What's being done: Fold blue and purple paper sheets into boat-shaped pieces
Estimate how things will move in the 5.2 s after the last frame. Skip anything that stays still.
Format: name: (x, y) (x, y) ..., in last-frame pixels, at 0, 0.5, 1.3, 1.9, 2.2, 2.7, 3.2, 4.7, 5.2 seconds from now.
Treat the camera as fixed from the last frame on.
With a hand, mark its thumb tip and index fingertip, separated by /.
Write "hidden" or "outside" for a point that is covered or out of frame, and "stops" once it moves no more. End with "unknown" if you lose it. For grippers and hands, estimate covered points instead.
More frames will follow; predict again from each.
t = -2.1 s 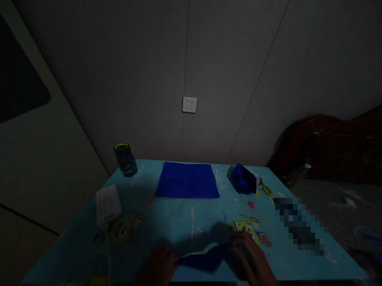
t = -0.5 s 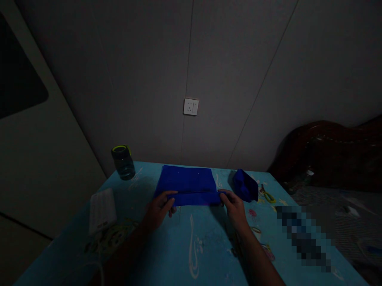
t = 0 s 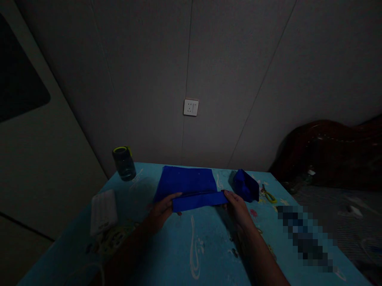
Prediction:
blue folding paper: (198, 201) (199, 200) (203, 212) (195, 197) (195, 190) (197, 191) (205, 191) (206, 255) (209, 263)
left hand: (176, 206)/(182, 194) (172, 206)/(179, 201) (176, 204)/(179, 200) (176, 196)/(176, 205) (177, 197)/(179, 194) (180, 202)/(180, 190) (204, 204)/(205, 194) (183, 245)/(202, 237) unknown
right hand: (224, 191)/(221, 196) (230, 191)/(222, 191) (224, 196)/(221, 196) (221, 197)/(219, 199) (218, 197)/(216, 196) (220, 196)/(218, 190) (217, 205)/(214, 200) (213, 241)/(212, 232) outside/(212, 274)

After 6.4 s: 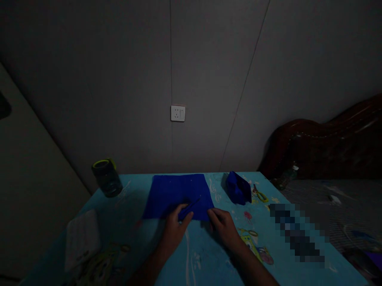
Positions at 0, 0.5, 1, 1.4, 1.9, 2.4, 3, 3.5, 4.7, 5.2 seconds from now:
blue folding paper: (196, 209) (200, 208) (190, 218) (193, 215) (197, 213) (195, 220) (202, 230) (202, 227) (211, 215) (204, 222)
left hand: (192, 211)/(190, 207) (190, 211)/(190, 199) (197, 226)/(202, 211) (197, 229)/(199, 213) (195, 219)/(196, 206) (198, 220)/(198, 208) (199, 224)/(196, 214) (192, 213)/(188, 212) (205, 241)/(207, 222) (202, 226)/(200, 218)
right hand: (207, 209)/(207, 224) (204, 214)/(202, 215) (197, 227)/(192, 218) (198, 228)/(195, 211) (213, 217)/(205, 210) (209, 222)/(199, 218) (209, 215)/(207, 218) (225, 207)/(213, 204) (220, 210)/(222, 199) (209, 215)/(211, 206)

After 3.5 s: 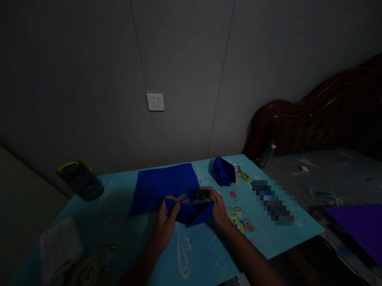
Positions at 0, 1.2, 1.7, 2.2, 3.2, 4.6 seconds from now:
blue folding paper: (189, 214) (197, 202) (191, 209) (195, 212) (186, 213) (191, 217)
left hand: (178, 203)/(175, 202) (193, 226)/(194, 208) (189, 213)/(187, 206) (196, 218)/(200, 231) (184, 209)/(189, 214) (188, 211)/(189, 202)
right hand: (210, 191)/(199, 191) (206, 195)/(207, 185) (195, 202)/(197, 193) (201, 197)/(195, 204) (196, 199)/(190, 193) (192, 203)/(187, 204)

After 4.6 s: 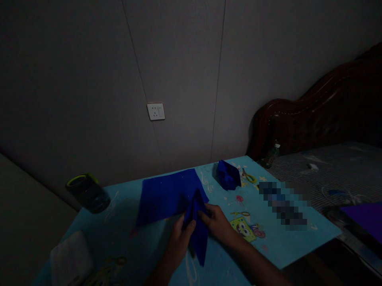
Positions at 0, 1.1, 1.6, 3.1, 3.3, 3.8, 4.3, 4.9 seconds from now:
blue folding paper: (198, 225) (188, 209) (266, 215) (268, 210) stops
blue folding paper: (169, 195) (169, 195) (169, 195) (172, 194) (172, 194) (171, 195) (176, 200) (170, 213)
left hand: (194, 219)/(194, 209) (187, 213)/(183, 204) (196, 217)/(198, 216) (150, 209)/(147, 203) (151, 209)/(150, 202) (149, 205)/(143, 197) (161, 218)/(158, 198) (163, 208)/(159, 201)
right hand: (198, 211)/(192, 212) (199, 238)/(200, 235) (298, 259)/(275, 237) (201, 196)/(204, 197) (199, 197)/(203, 190) (202, 204)/(201, 190) (204, 192)/(215, 176) (182, 230)/(175, 223)

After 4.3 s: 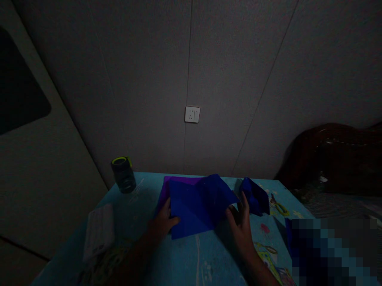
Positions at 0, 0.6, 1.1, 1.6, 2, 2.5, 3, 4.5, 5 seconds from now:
blue folding paper: (198, 206) (190, 218) (208, 238) (201, 252) (197, 229) (196, 235) (198, 236) (207, 232) (207, 212)
left hand: (180, 219)/(178, 197) (184, 209)/(179, 200) (182, 216)/(189, 215) (189, 223)/(191, 217) (182, 216)/(191, 206) (193, 258)/(199, 231) (188, 247)/(197, 239) (191, 224)/(189, 219) (182, 212)/(177, 202)
right hand: (230, 208)/(243, 194) (198, 239)/(192, 229) (215, 216)/(214, 219) (212, 231)/(211, 222) (216, 213)/(217, 202) (203, 271)/(196, 231) (210, 233)/(206, 236) (222, 215)/(220, 205) (227, 210)/(227, 220)

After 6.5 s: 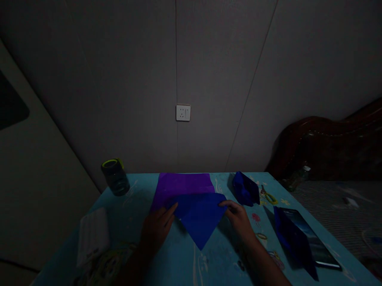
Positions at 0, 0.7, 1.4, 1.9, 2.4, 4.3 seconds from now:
blue folding paper: (199, 217) (195, 211) (195, 227) (195, 209) (196, 202) (192, 216)
left hand: (172, 214)/(177, 205) (171, 206)/(171, 197) (169, 209)/(169, 207) (172, 204)/(170, 217) (177, 209)/(178, 203) (184, 230)/(185, 222)
right hand: (220, 206)/(220, 206) (218, 207)/(220, 189) (225, 220)/(215, 211) (226, 205)/(220, 220) (220, 202)/(216, 196) (211, 225)/(204, 219)

